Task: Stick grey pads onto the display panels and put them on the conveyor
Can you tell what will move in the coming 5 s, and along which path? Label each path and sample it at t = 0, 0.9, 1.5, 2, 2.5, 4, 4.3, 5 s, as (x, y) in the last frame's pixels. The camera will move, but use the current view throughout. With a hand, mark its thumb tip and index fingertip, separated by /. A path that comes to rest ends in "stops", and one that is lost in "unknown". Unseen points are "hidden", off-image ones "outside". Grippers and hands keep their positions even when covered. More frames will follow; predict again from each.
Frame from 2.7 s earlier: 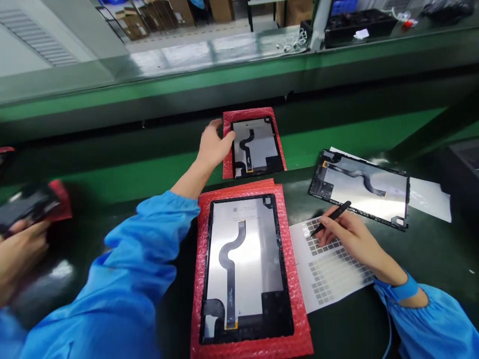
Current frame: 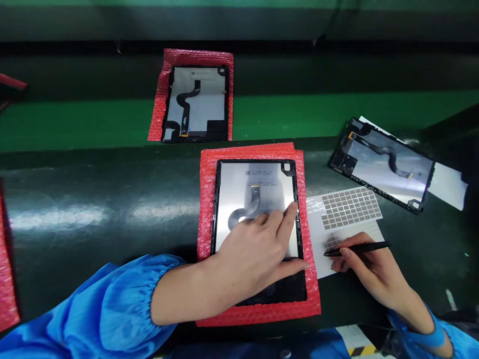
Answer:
display panel with ribbon cable: (258, 229) (258, 229) (258, 229) (258, 229) (258, 229) (254, 132) (258, 99) (167, 102)
red bubble wrap sleeve: (257, 235) (257, 235) (257, 235) (257, 235) (257, 235) (259, 132) (259, 102) (168, 104)
black tweezers: (357, 248) (354, 244) (253, 189) (238, 183) (239, 182) (350, 198) (350, 198) (332, 182)
left hand: (304, 263)/(292, 205) (306, 267)/(293, 211) (283, 292)/(273, 225) (260, 262)/(266, 240) unknown
right hand: (341, 250)/(340, 253) (345, 244)/(343, 252) (231, 187)/(249, 195) (214, 182)/(235, 195) (216, 183)/(234, 191) (340, 196)/(336, 206) (340, 197)/(336, 206) (329, 180)/(322, 190)

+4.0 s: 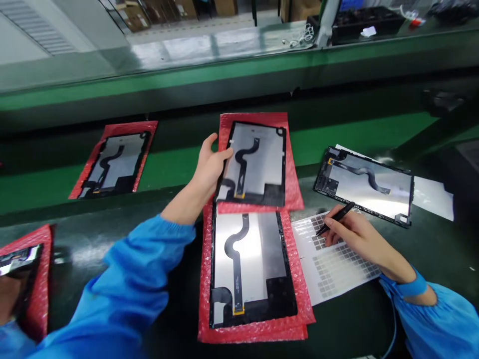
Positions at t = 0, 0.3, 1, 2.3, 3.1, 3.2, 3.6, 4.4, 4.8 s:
display panel with ribbon cable: (254, 164) (255, 136) (181, 149) stops
red bubble wrap sleeve: (258, 163) (257, 138) (182, 150) stops
black tweezers: (335, 218) (335, 218) (311, 206) (299, 204) (351, 266) (352, 269) (349, 268) (247, 215) (230, 211)
left hand: (236, 149)/(219, 134) (257, 128)/(249, 117) (285, 273)/(282, 244) (298, 285)/(281, 232) (291, 268)/(279, 227) (292, 267)/(280, 226) (296, 273)/(281, 225) (282, 304)/(265, 243) (288, 303)/(273, 256)
right hand: (324, 217)/(326, 226) (323, 218)/(326, 226) (307, 205)/(306, 213) (291, 202)/(292, 211) (339, 267)/(338, 275) (337, 270)/(337, 279) (333, 271)/(336, 285) (232, 216)/(244, 221) (217, 210)/(231, 219)

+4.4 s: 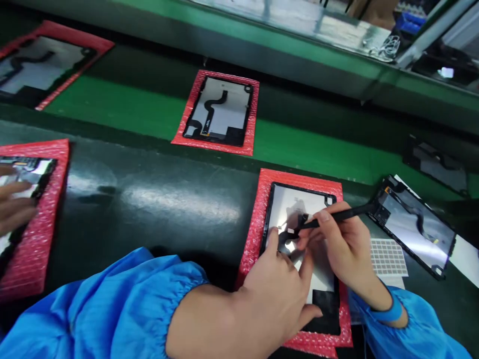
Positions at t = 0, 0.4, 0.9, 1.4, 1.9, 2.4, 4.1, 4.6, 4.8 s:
display panel with ribbon cable: hidden hidden hidden hidden hidden hidden (294, 248) (294, 260) (294, 263)
black tweezers: (335, 216) (302, 203) (301, 203) (301, 204) (303, 204) (308, 203) (389, 250) (388, 246) (368, 235)
left hand: (317, 311)/(310, 244) (323, 312)/(310, 259) (66, 189)/(110, 209) (124, 177)/(154, 179) outside (311, 298)/(305, 251) unknown
right hand: (320, 212)/(320, 220) (290, 197)/(292, 209) (286, 199)/(288, 210) (287, 199)/(288, 211) (287, 200)/(288, 212) (299, 198)/(297, 210) (383, 245)/(372, 254) (385, 240)/(372, 246) (367, 230)/(356, 237)

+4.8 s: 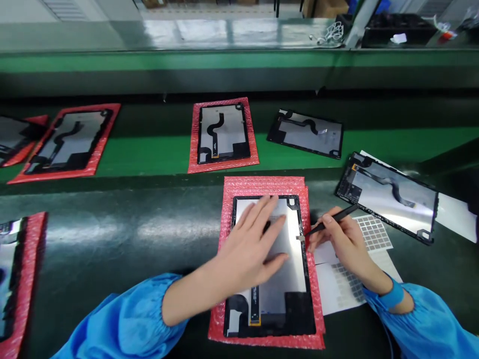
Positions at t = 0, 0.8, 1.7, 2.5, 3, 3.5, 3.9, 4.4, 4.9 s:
black tweezers: (331, 220) (328, 219) (362, 227) (375, 286) (373, 283) (317, 233) (262, 216) stops
left hand: (288, 256)/(285, 223) (305, 282)/(301, 245) (306, 280)/(303, 238) (309, 277)/(302, 236) (310, 277)/(302, 236) (299, 327)/(288, 256) (280, 313)/(280, 257) (275, 299)/(272, 270) (279, 316)/(269, 271)
right hand: (325, 215)/(324, 225) (319, 215)/(318, 226) (352, 226)/(347, 233) (360, 287)/(358, 294) (359, 282)/(356, 290) (307, 231)/(305, 238) (247, 216)/(252, 222) (244, 218)/(250, 226) (243, 219)/(250, 227)

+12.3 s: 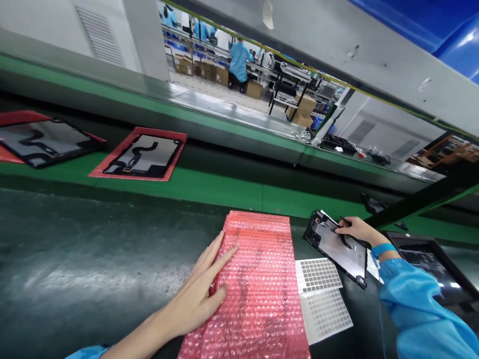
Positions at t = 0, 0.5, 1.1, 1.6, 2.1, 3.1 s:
display panel with ribbon cable: (337, 247) (349, 241) (268, 284) (254, 278) (258, 272) (265, 266)
red bubble wrap sleeve: (251, 289) (248, 292) (244, 303) (247, 301) (251, 295) (253, 288)
black tweezers: (345, 222) (363, 216) (249, 288) (214, 285) (334, 258) (330, 276)
left hand: (219, 281)/(234, 248) (231, 280)/(238, 249) (220, 291)/(233, 244) (211, 288)/(224, 239) (225, 270)/(229, 234) (222, 270)/(233, 238)
right hand: (333, 225)/(339, 229) (349, 221)/(354, 222) (259, 270)/(261, 282) (220, 281)/(216, 280) (342, 247)/(324, 254) (327, 273)/(322, 281)

